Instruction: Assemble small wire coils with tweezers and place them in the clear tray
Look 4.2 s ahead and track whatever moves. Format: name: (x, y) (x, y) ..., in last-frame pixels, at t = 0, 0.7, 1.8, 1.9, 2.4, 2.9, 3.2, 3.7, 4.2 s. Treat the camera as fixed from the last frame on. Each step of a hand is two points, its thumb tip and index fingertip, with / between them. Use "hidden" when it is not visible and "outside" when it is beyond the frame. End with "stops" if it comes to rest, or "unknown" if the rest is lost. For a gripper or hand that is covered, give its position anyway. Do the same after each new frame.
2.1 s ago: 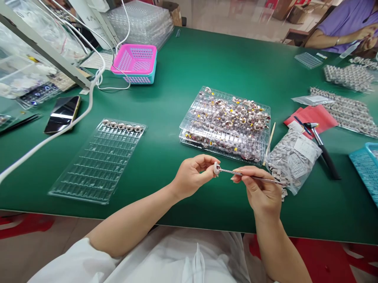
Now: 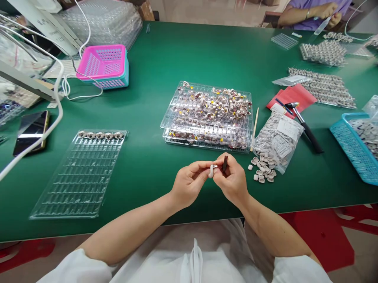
small white coil housing: (212, 171) (205, 162) (207, 163) (207, 163) (209, 168) stops
left hand: (212, 171)/(216, 164) (207, 161)/(210, 158) (209, 162)/(209, 158) (208, 163)/(208, 158) (210, 167)/(211, 163) (209, 168)/(210, 163) (209, 169)/(210, 162) stops
right hand: (214, 170)/(219, 169) (216, 167)/(213, 162) (211, 168)/(211, 171) (212, 168)/(211, 171) (213, 170)/(211, 173) (215, 171)/(214, 175) (215, 170)/(215, 174) (214, 169)/(218, 169) (214, 170)/(216, 164)

